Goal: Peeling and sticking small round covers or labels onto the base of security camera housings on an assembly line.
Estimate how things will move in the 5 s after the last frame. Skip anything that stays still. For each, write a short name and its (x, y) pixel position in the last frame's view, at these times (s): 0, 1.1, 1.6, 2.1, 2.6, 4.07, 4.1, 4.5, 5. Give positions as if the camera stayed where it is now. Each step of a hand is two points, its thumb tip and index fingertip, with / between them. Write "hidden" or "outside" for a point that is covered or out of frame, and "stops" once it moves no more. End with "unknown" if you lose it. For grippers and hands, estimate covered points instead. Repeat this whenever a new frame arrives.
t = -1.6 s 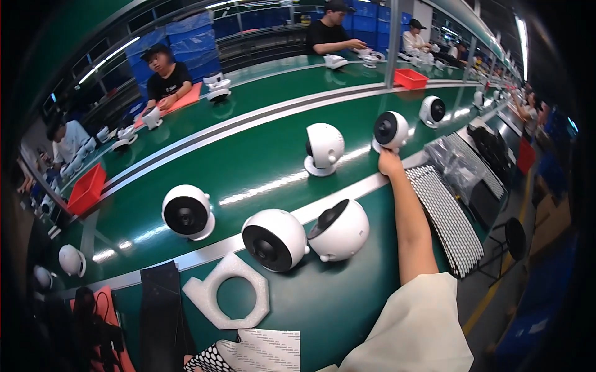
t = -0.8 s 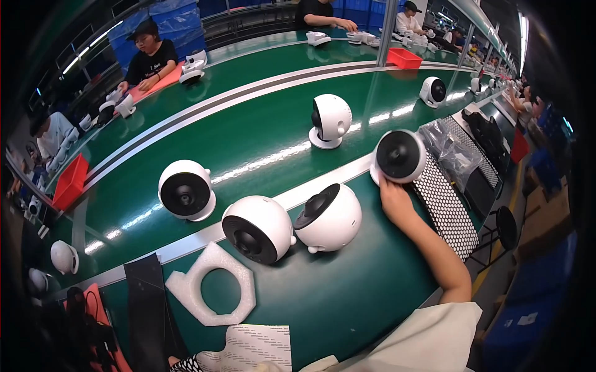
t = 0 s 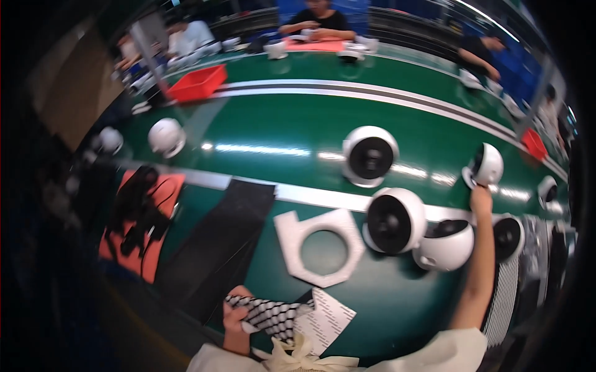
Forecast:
white dome security camera: (485, 166) (305, 251) (322, 247) stops
black sheet of round stickers: (270, 316) (289, 319) (299, 328) (299, 340) (253, 332) (261, 306) (264, 306) (258, 323) (265, 342)
white printed label sheet: (325, 319) (325, 319) (325, 319) (261, 312) (208, 298) hidden hidden hidden hidden
left hand: (240, 310)/(245, 303) (268, 331)/(257, 308) (275, 354)/(271, 344) (274, 354)/(262, 354) (244, 368)/(239, 323) (199, 296)/(191, 260) (192, 298)/(195, 259) (249, 363)/(191, 316) (250, 355)/(233, 340)
right hand: (476, 192)/(476, 190) (344, 252)/(335, 257) (346, 319)/(356, 314) (336, 343)/(327, 336) (269, 370)/(260, 352) (328, 325)/(331, 317) (329, 326)/(330, 315) (321, 351)/(317, 315) (295, 366)/(286, 339)

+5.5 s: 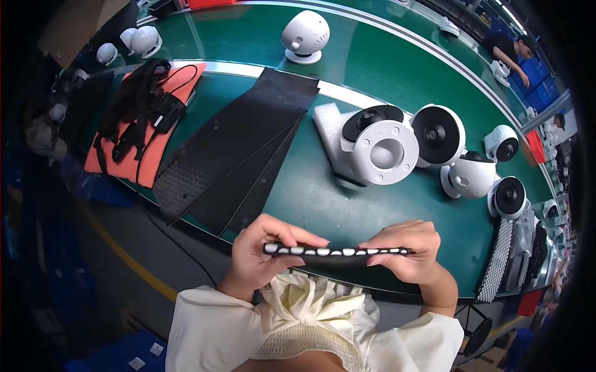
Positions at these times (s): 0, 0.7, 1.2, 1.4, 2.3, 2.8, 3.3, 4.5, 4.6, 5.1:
white dome security camera: (304, 36) (304, 36) (304, 36) (304, 36) (304, 36) (304, 36) (304, 36) (435, 83) (449, 86) (519, 138)
black sheet of round stickers: (335, 254) (338, 237) (350, 225) (352, 225) (353, 224) (352, 222) (345, 230) (346, 225) (347, 226) (347, 230)
left hand: (303, 259)/(288, 244) (331, 223)/(332, 211) (335, 220)/(329, 208) (332, 224)/(327, 213) (329, 223)/(324, 211) (326, 222)/(320, 211) (315, 220)/(314, 208) (321, 219)/(318, 209) (320, 219)/(317, 209) (315, 222)/(313, 212)
right hand: (370, 260)/(367, 245) (357, 229)/(349, 205) (407, 140)/(412, 114) (403, 147)/(408, 121) (409, 182)/(409, 169) (411, 186)/(410, 176) (396, 203)/(397, 178) (440, 70)/(439, 79) (459, 75)/(454, 82) (541, 152)/(531, 141)

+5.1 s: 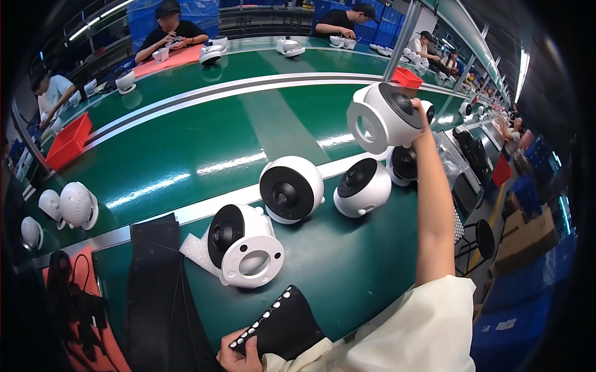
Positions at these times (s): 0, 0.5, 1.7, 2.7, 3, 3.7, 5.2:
white dome security camera: (384, 116) (441, 205) (424, 187) stops
black sheet of round stickers: (281, 325) (286, 325) (273, 339) (282, 331) (280, 336) (279, 336) (285, 330)
left hand: (252, 337)/(246, 332) (256, 337)/(247, 331) (264, 339)/(252, 336) (266, 335)/(257, 332) (268, 338)/(258, 335) (268, 340)/(258, 336) (271, 334)/(261, 329)
right hand: (415, 101)/(399, 102) (464, 199)/(446, 175) (287, 315)/(270, 313) (260, 276)/(240, 262) (254, 274)/(232, 261) (250, 271)/(252, 262) (263, 245)/(270, 223)

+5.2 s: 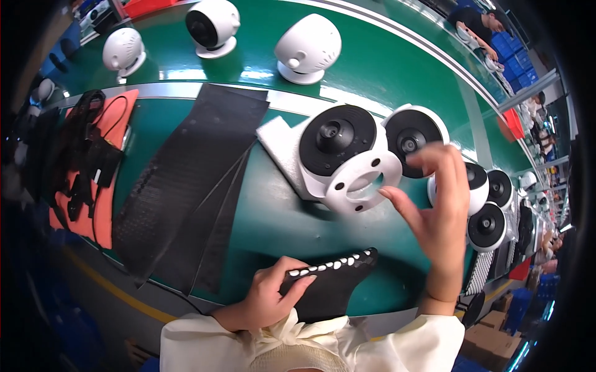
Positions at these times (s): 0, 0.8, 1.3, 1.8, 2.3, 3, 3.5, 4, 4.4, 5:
white dome security camera: (346, 153) (299, 15) (457, 62) (441, 83) (496, 120) stops
white dome security camera: (307, 48) (307, 48) (307, 48) (307, 48) (393, 71) (340, 197) (354, 174) (352, 182) (348, 171) (348, 171)
black sheet of round stickers: (330, 283) (326, 287) (323, 282) (316, 276) (316, 280) (318, 298) (344, 273) (341, 280) (325, 279) (320, 267)
left hand: (310, 279)/(305, 268) (313, 279)/(308, 270) (306, 276)/(298, 269) (295, 272)/(286, 265) (297, 276)/(288, 269) (296, 274)/(285, 215) (317, 246)/(314, 219) (310, 285)/(298, 258) (321, 291)/(297, 232) (298, 266)/(295, 253)
right hand: (390, 188)/(419, 172) (335, 77)/(350, 80) (448, 90)/(449, 95) (417, 110)/(421, 103) (396, 45)/(393, 63) (322, 126)/(299, 147) (358, 66)/(364, 89) (377, 188)/(379, 157) (366, 280)/(368, 264) (381, 264)/(375, 245)

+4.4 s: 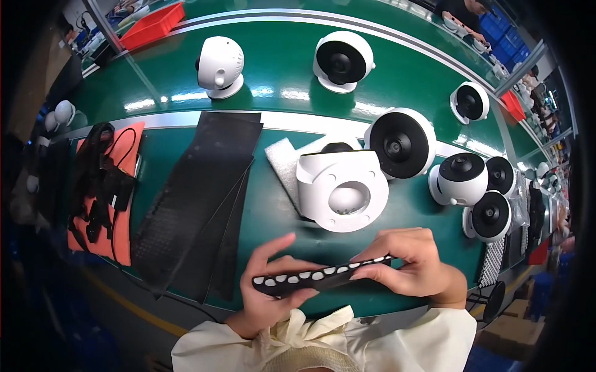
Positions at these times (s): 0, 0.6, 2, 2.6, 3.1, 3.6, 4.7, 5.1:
white dome security camera: (343, 60) (343, 60) (343, 60) (343, 60) (343, 60) (419, 91) (434, 131) (434, 131)
white dome security camera: (221, 66) (221, 66) (221, 66) (221, 66) (221, 66) (221, 66) (368, 79) (404, 58)
black sheet of round stickers: (321, 278) (318, 268) (328, 269) (324, 265) (323, 260) (320, 258) (332, 259) (328, 259)
left hand: (320, 290)/(293, 238) (300, 269)/(295, 258) (315, 277)/(308, 262) (311, 271)/(306, 255) (310, 267)/(305, 250) (305, 264)/(299, 249) (312, 263)/(302, 239) (311, 262)/(303, 244)
right hand: (359, 275)/(360, 261) (375, 260)/(365, 243) (352, 175)/(364, 148) (380, 167)/(379, 157) (418, 104)/(415, 78) (423, 90)/(427, 72) (380, 81)/(392, 59) (427, 44)/(419, 49)

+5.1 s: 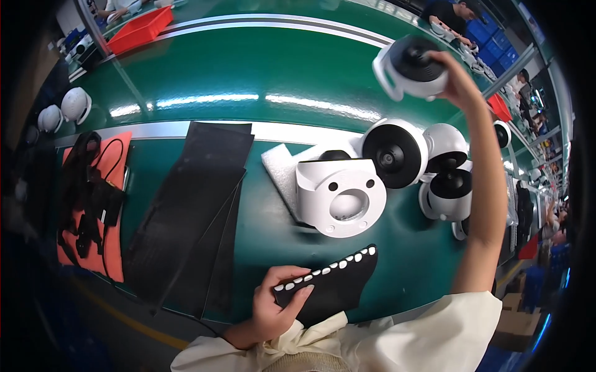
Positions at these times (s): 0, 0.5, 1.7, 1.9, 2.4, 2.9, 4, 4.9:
white dome security camera: (340, 193) (340, 193) (340, 193) (340, 193) (340, 193) (340, 193) (339, 217) (341, 218)
white dome security camera: (413, 69) (472, 246) (452, 251) stops
black sheet of round stickers: (328, 285) (332, 291) (310, 312) (327, 285) (330, 294) (334, 292) (362, 297) (361, 300)
left hand: (309, 288)/(301, 270) (308, 301)/(298, 286) (311, 295)/(303, 293) (312, 294)/(304, 288) (324, 290)/(313, 283) (332, 286)/(322, 283) (338, 313)/(345, 303) (337, 315)/(340, 306)
right hand: (434, 54)/(424, 58) (494, 258)/(497, 217) (334, 308)/(324, 295) (327, 311)/(316, 298) (347, 233)/(345, 217) (347, 238)/(348, 231) (381, 247)/(379, 239) (391, 248)/(386, 237)

